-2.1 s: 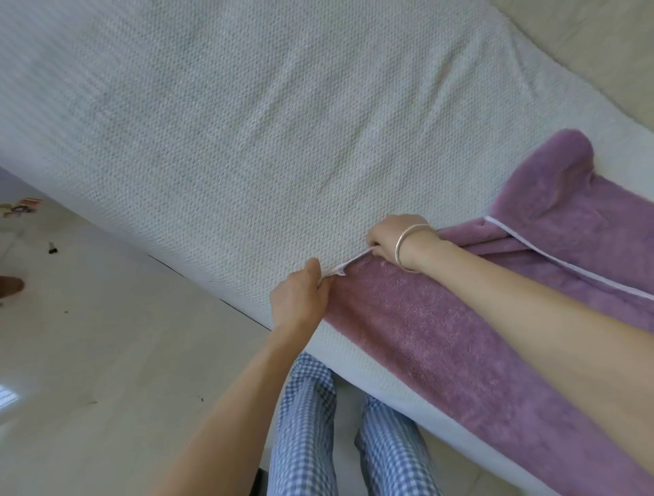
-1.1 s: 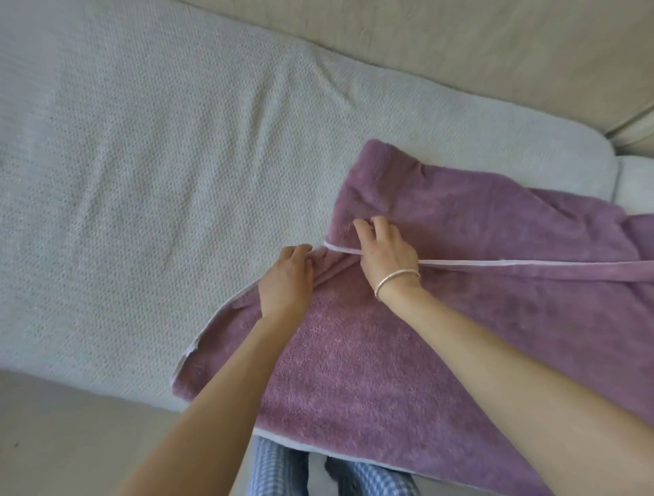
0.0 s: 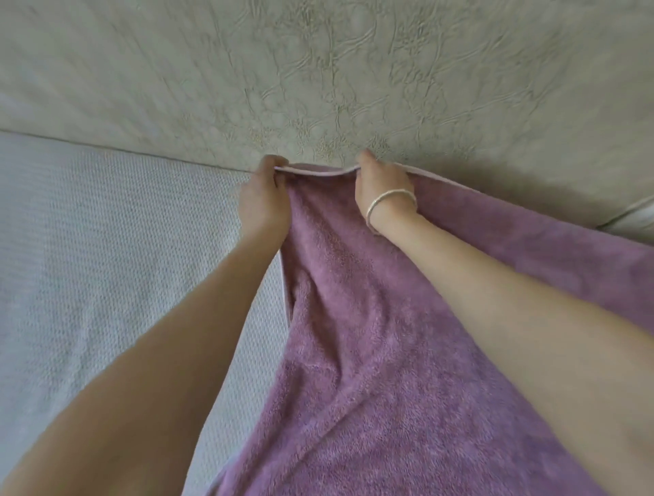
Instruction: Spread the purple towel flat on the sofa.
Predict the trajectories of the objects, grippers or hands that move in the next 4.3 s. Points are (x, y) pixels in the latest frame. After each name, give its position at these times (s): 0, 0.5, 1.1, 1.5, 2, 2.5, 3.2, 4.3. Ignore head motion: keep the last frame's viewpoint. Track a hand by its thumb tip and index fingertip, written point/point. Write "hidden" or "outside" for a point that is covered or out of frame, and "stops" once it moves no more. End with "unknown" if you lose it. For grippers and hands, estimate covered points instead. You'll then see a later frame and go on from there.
purple towel: (470, 378) (453, 363) (433, 343) (396, 339) (407, 377) (410, 417) (410, 457) (434, 494)
left hand: (273, 176)/(280, 158) (287, 301)/(281, 310) (262, 312)/(255, 333) (235, 311)/(232, 332) (243, 322)/(238, 332) (239, 426)/(229, 440) outside outside
right hand: (366, 172)/(363, 155) (349, 268)/(339, 231) (273, 231)/(299, 225) (252, 230)/(264, 221) (260, 336)/(266, 348) (268, 394)/(277, 388) outside outside

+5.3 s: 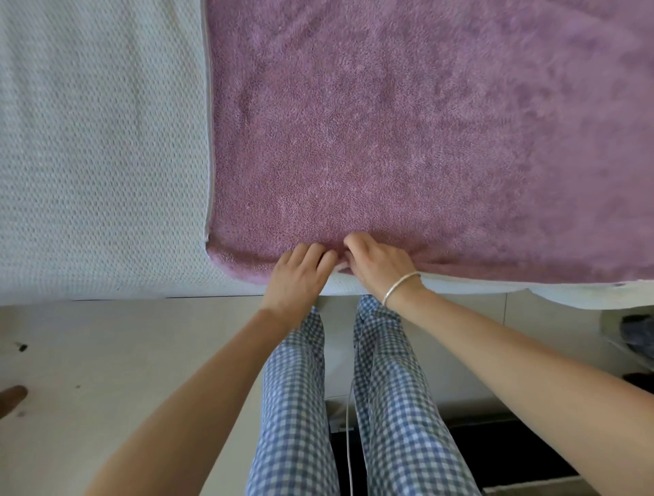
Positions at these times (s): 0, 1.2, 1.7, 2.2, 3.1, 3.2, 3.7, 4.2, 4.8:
purple towel: (470, 123) (449, 128) (467, 131) (478, 122) (479, 112) (487, 113) (432, 119) (440, 113) (527, 104)
left hand: (327, 263)/(326, 261) (212, 304)/(228, 296) (324, 305)/(329, 290) (419, 302)/(448, 285) (389, 307)/(401, 299) (364, 301)/(368, 298) (232, 277)/(214, 259) (217, 276)/(210, 285) (357, 234)/(352, 206)
right hand: (350, 263)/(357, 250) (342, 285)/(333, 275) (343, 308)/(349, 295) (509, 310)/(514, 289) (469, 328)/(476, 313) (433, 331)/(436, 316) (268, 298)/(270, 272) (265, 290)/(268, 279) (422, 240)/(420, 201)

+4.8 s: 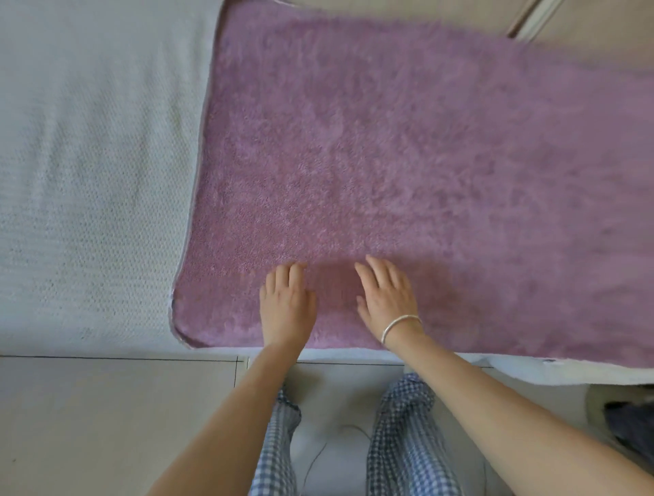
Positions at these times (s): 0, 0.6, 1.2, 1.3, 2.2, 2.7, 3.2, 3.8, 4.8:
purple towel: (460, 189) (460, 189) (475, 198) (474, 198) (507, 200) (547, 208) (547, 208) (547, 184) (542, 164)
left hand: (301, 292)/(300, 268) (523, 270)/(520, 240) (506, 286)/(503, 275) (507, 285)/(503, 275) (523, 351)/(550, 317) (600, 336)/(591, 310) (612, 225)/(609, 200) (595, 122)/(590, 100) (583, 116)/(567, 98)
right hand: (360, 301)/(359, 268) (561, 275)/(562, 239) (563, 290)/(557, 296) (561, 283)/(547, 281) (564, 353)/(561, 306) (634, 343)/(616, 298) (650, 235)/(639, 198) (598, 137)/(600, 103) (594, 77)/(589, 78)

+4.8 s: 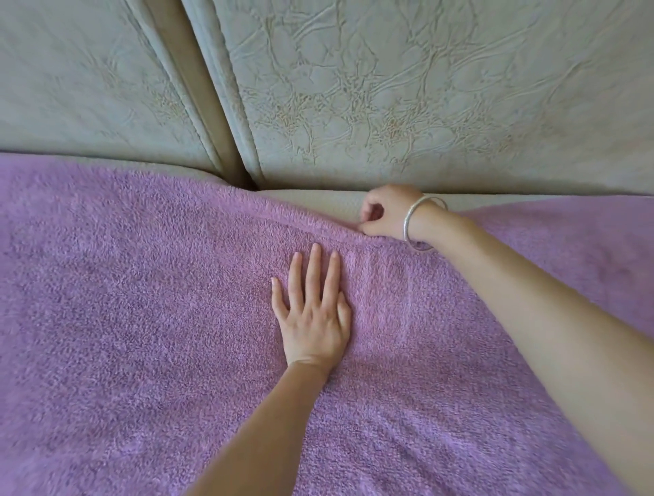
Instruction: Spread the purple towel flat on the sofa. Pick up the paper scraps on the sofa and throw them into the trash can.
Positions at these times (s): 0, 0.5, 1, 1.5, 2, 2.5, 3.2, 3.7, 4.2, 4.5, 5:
purple towel: (296, 358) (291, 355) (294, 348) (298, 355) (276, 425) stops
left hand: (337, 295)/(326, 255) (336, 294)/(326, 255) (336, 294)/(327, 252) (337, 291)/(327, 253) (377, 317)/(347, 265) unknown
right hand: (358, 228)/(360, 222) (355, 204)/(350, 195) (389, 201)/(397, 189) (378, 214)/(395, 179) (390, 332)/(411, 270) outside unknown

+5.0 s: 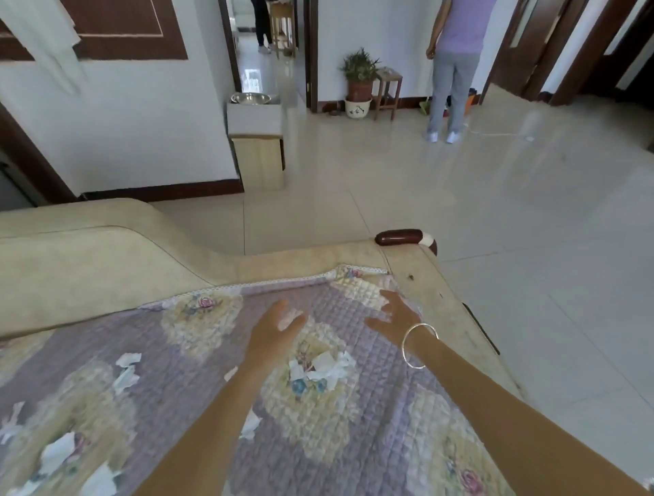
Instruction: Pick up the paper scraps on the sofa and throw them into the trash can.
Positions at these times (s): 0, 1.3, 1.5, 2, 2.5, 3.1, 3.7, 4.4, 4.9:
crumpled white paper scrap: (331, 366) (340, 365) (326, 368) (261, 422) (252, 444) (261, 466) outside hidden hidden
curved white paper scrap: (231, 374) (231, 374) (231, 374) (233, 402) (233, 432) (228, 463) outside outside outside
large torn white paper scrap: (249, 422) (249, 422) (249, 422) (249, 422) (242, 437) (256, 454) outside hidden hidden
narrow white paper strip: (246, 436) (246, 436) (246, 436) (246, 436) (239, 451) (250, 471) stops
left hand: (304, 311)/(288, 295) (299, 366)/(302, 362) (260, 384)/(263, 379) (229, 403)/(231, 394) (230, 457)/(229, 443) (228, 462)/(227, 448) outside outside outside
right hand: (364, 318)/(380, 289) (335, 365)/(341, 362) (324, 365)/(328, 363) (258, 420)/(254, 410) (244, 440)/(245, 430) (258, 459)/(262, 452) outside outside outside

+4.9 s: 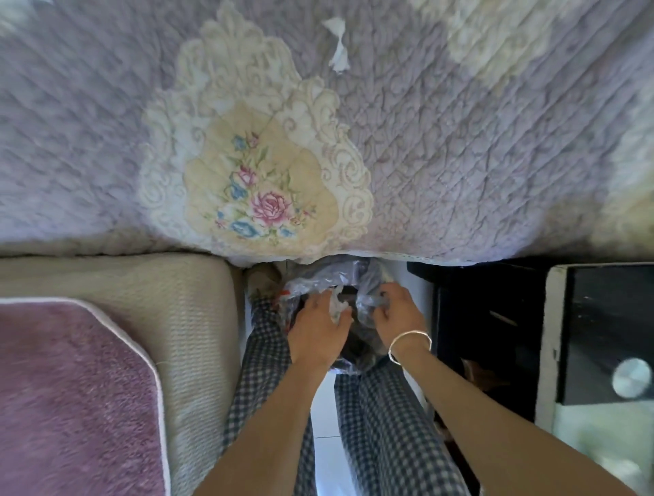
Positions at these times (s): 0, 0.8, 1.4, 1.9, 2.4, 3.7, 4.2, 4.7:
narrow white paper strip: (337, 44) (337, 44) (315, 42) outside hidden hidden hidden hidden
left hand: (346, 304)/(328, 284) (266, 26)/(231, 24) outside outside outside outside outside outside
right hand: (379, 303)/(379, 289) (306, 40)/outside (311, 38)/(319, 39) outside outside outside outside outside

